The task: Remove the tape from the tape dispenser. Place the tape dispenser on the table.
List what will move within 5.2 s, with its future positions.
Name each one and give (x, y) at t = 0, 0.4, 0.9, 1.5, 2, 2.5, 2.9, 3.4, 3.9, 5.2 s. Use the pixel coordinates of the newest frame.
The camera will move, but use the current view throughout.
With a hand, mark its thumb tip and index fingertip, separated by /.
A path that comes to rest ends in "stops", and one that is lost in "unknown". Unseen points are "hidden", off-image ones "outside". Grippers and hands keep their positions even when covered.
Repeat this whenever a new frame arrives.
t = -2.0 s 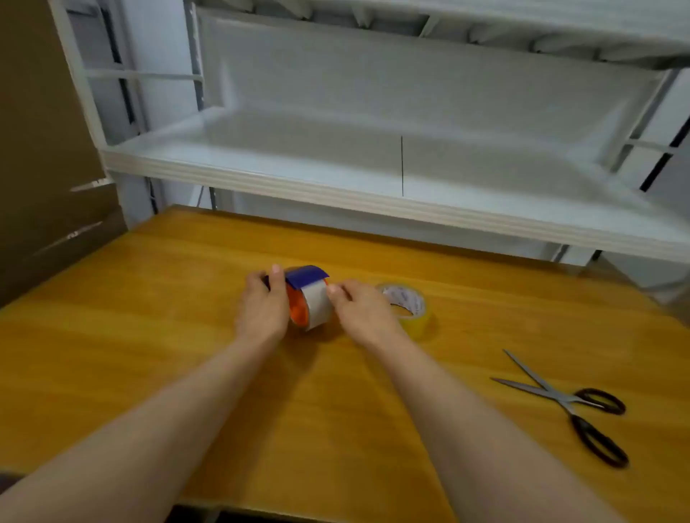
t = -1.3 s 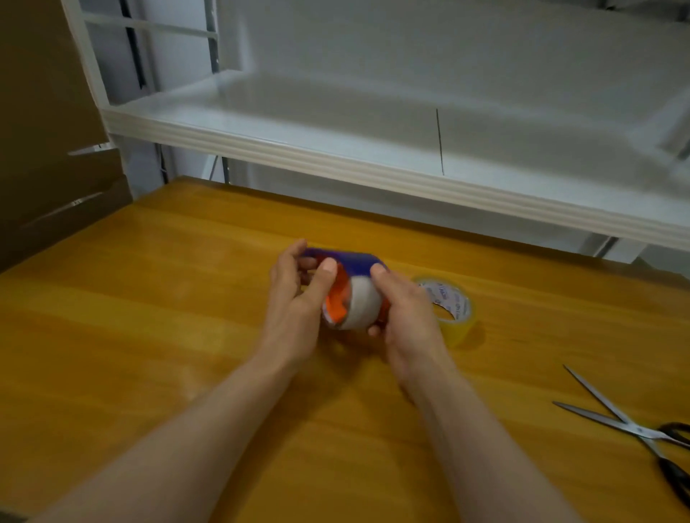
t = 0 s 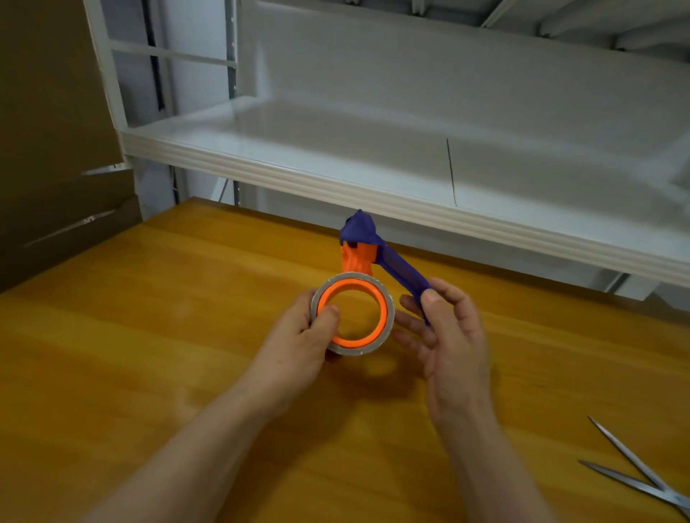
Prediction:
orange and blue tape dispenser: (367, 283) (364, 290) (369, 311) (380, 305) (386, 302) (398, 308) (383, 315) (373, 321) (376, 318) (344, 337)
thin whitish-gray tape roll: (353, 314) (346, 318) (347, 332) (355, 319) (355, 319) (311, 303) (271, 289) (274, 294) stops
left hand: (336, 302)/(346, 305) (332, 308)/(345, 311) (330, 319)/(346, 298) (335, 300)/(340, 293) (322, 288)/(339, 281) (271, 281)/(283, 293) (239, 295)/(249, 293) (262, 276)/(230, 274) (343, 320)/(347, 316) (309, 319)/(313, 317)
right hand: (424, 293)/(423, 281) (405, 298)/(417, 285) (380, 321)/(392, 285) (402, 313)/(405, 284) (403, 321)/(411, 279) (419, 317)/(427, 285) (406, 323)/(414, 291) (394, 327)/(401, 297) (401, 322)/(389, 310) (381, 311)/(368, 328)

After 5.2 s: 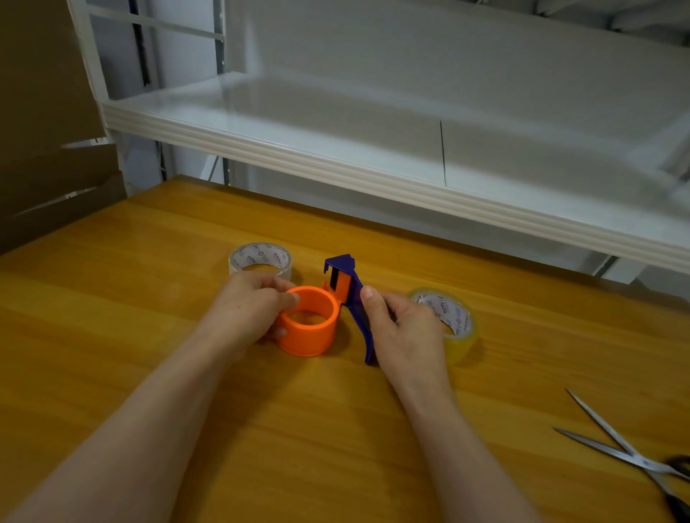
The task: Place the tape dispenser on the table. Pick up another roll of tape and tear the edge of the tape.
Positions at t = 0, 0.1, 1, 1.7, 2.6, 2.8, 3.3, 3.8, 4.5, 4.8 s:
yellowish clear tape roll: (442, 324) (442, 324) (442, 324) (443, 325) (422, 280) (409, 281) (416, 291) (414, 286) (419, 288) (417, 296)
left hand: (296, 293)/(300, 291) (296, 292)/(300, 290) (381, 285)/(394, 282) (362, 274)/(375, 272) (404, 270)/(409, 284) (397, 271)/(406, 275) (408, 266)/(404, 285) (410, 285)/(408, 285) (421, 286)/(419, 287) (406, 251)/(396, 288)
right hand: (367, 284)/(354, 302) (367, 286)/(356, 300) (472, 294)/(486, 308) (439, 353)/(430, 314) (418, 290)/(410, 280) (410, 290)/(397, 283) (415, 285)/(401, 286) (408, 293)/(395, 279) (418, 288)/(400, 280) (412, 283)/(394, 287)

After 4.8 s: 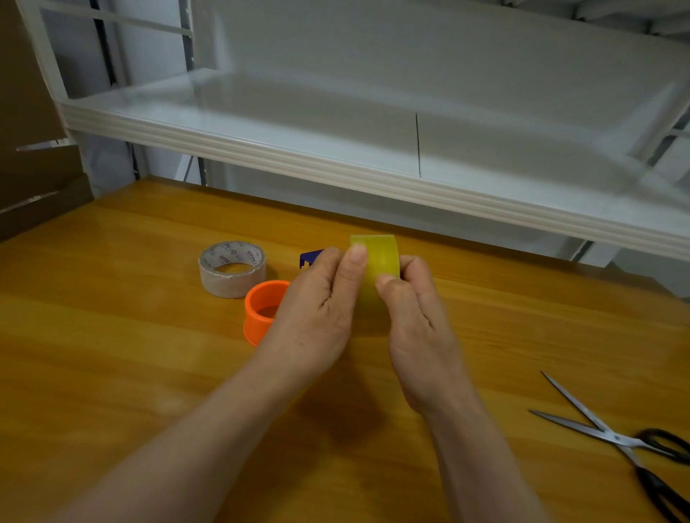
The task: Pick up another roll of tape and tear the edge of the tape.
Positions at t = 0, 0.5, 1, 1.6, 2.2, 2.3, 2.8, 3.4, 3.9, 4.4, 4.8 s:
yellowish clear tape roll: (374, 284) (387, 278) (368, 271) (382, 274) (371, 268) (378, 267) (372, 269) (385, 270) (378, 272) (391, 271) (396, 277)
left hand: (369, 240)/(365, 280) (387, 279)/(383, 286) (363, 252)/(361, 277) (381, 273)/(380, 277) (380, 261)/(368, 269) (390, 288)/(384, 266) (366, 265)/(371, 264) (388, 293)/(382, 272) (374, 280)/(376, 267) (385, 292)/(384, 275) (391, 297)/(388, 284)
right hand: (378, 273)/(361, 278) (396, 258)/(376, 268) (375, 268)/(354, 262) (392, 259)/(366, 262) (378, 269)/(354, 262) (389, 266)/(363, 257) (377, 266)/(355, 251) (399, 259)/(372, 256) (386, 268)/(359, 251) (395, 275)/(375, 269) (400, 266)/(383, 273)

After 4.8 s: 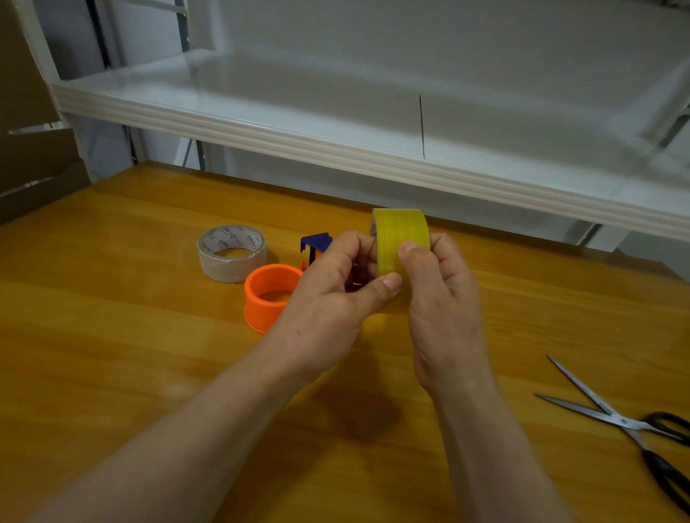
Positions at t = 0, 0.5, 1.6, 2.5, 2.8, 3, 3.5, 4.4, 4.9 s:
yellowish clear tape roll: (400, 259) (383, 264) (382, 274) (382, 267) stops
left hand: (394, 278)/(391, 265) (370, 247)/(370, 267) (378, 253)/(374, 277) (382, 252)/(380, 266) (381, 253)/(377, 266) (381, 254)/(379, 269) (384, 254)/(376, 269) (376, 252)/(373, 279) (379, 250)/(377, 270)
right hand: (404, 246)/(387, 254) (383, 252)/(368, 256) (394, 259)/(380, 275) (395, 262)/(374, 266) (388, 260)/(369, 260) (388, 262)/(369, 263) (402, 264)/(379, 273) (404, 256)/(381, 268) (406, 252)/(381, 272)

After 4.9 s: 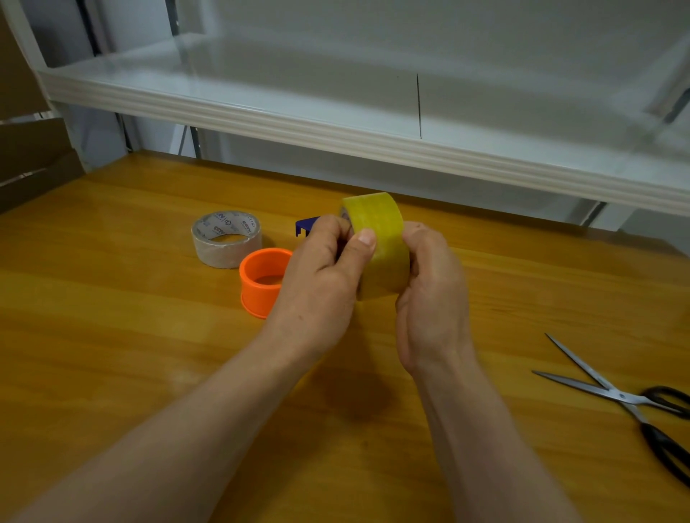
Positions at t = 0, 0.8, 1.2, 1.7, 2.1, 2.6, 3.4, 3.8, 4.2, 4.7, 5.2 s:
yellowish clear tape roll: (376, 245) (378, 246) (388, 239) (388, 242) (391, 243) (393, 243) (394, 239) (392, 242) (393, 238) (372, 229) (364, 236)
left hand: (371, 227)/(371, 249) (379, 230)/(371, 251) (393, 257)/(388, 245) (394, 263)/(390, 244) (398, 264)/(393, 246) (397, 268)/(390, 247) (400, 262)/(393, 239) (397, 264)/(390, 243) (401, 259)/(393, 239) (360, 231)/(363, 216) (363, 222)/(357, 179)
right hand: (400, 229)/(376, 252) (382, 239)/(367, 241) (395, 242)/(375, 225) (394, 249)/(375, 227) (387, 252)/(375, 221) (383, 258)/(376, 221) (383, 256)/(378, 220) (382, 257)/(376, 222) (388, 257)/(376, 222) (373, 248)/(360, 217) (363, 248)/(352, 223)

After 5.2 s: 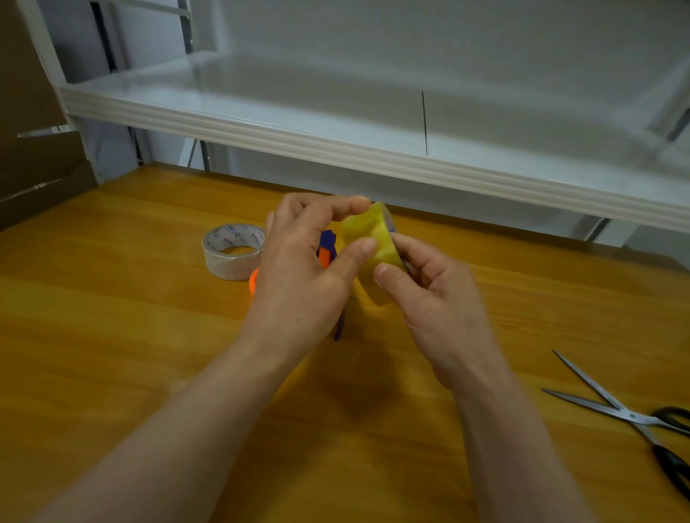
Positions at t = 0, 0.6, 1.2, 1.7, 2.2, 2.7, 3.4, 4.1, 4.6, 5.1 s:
yellowish clear tape roll: (374, 252) (374, 254) (384, 272) (383, 277) (373, 270) (370, 277) (373, 275) (377, 273) (380, 277) (400, 265)
left hand: (373, 239)/(368, 197) (376, 244)/(373, 230) (409, 293)/(396, 223) (409, 295)/(391, 225) (389, 278)/(375, 217) (374, 253)/(376, 236) (365, 237)/(362, 238) (344, 237)/(352, 239) (366, 244)/(373, 221) (382, 263)/(366, 217)
right hand: (373, 264)/(363, 240) (370, 272)/(360, 231) (403, 260)/(400, 291) (401, 271)/(387, 291) (386, 282)/(354, 267) (374, 274)/(363, 240) (373, 274)/(357, 236) (373, 268)/(382, 228) (376, 261)/(374, 242) (396, 251)/(402, 250)

